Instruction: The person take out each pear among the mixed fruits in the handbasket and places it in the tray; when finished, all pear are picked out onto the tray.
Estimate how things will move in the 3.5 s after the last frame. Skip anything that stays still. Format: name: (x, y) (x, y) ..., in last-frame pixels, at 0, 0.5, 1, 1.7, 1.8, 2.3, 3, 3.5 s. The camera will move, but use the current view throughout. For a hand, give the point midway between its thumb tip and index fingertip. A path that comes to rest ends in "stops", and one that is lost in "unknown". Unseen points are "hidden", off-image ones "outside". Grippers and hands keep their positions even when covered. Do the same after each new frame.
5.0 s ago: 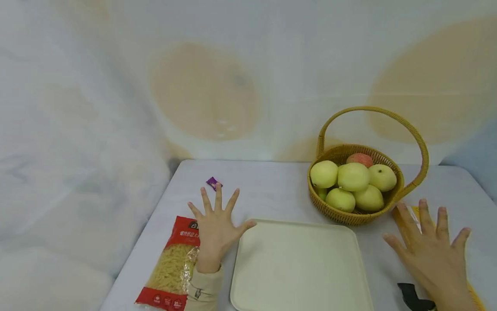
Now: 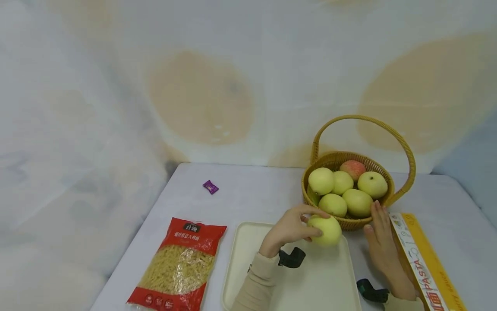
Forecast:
pale yellow-green pear: hidden (324, 240) (334, 241) stops

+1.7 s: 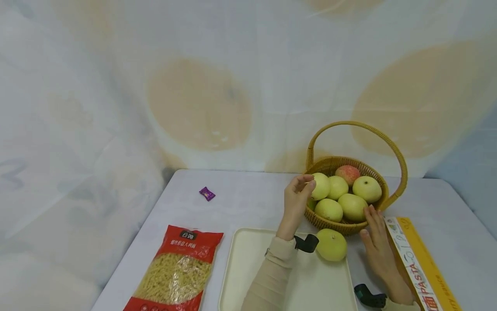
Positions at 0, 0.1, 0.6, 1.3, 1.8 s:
left hand: (316, 179) (314, 177) (318, 169) (327, 176) (328, 180)

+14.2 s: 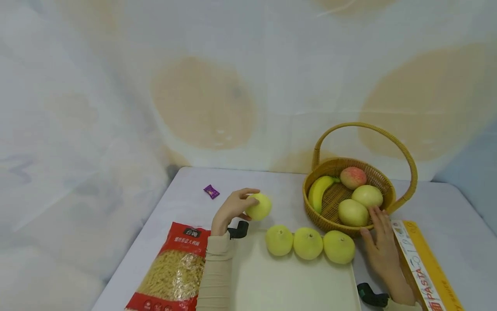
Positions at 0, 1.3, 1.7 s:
pale yellow-green pear: (258, 206) hidden (252, 235)
left hand: (261, 196) (309, 183) (353, 189)

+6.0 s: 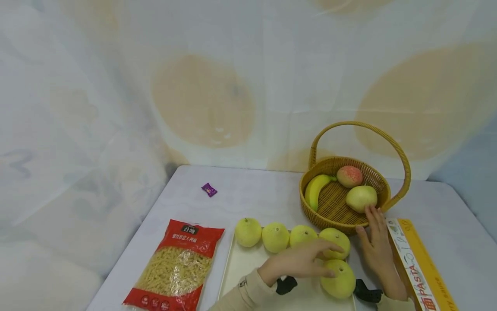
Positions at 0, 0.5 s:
left hand: (341, 261) (350, 199)

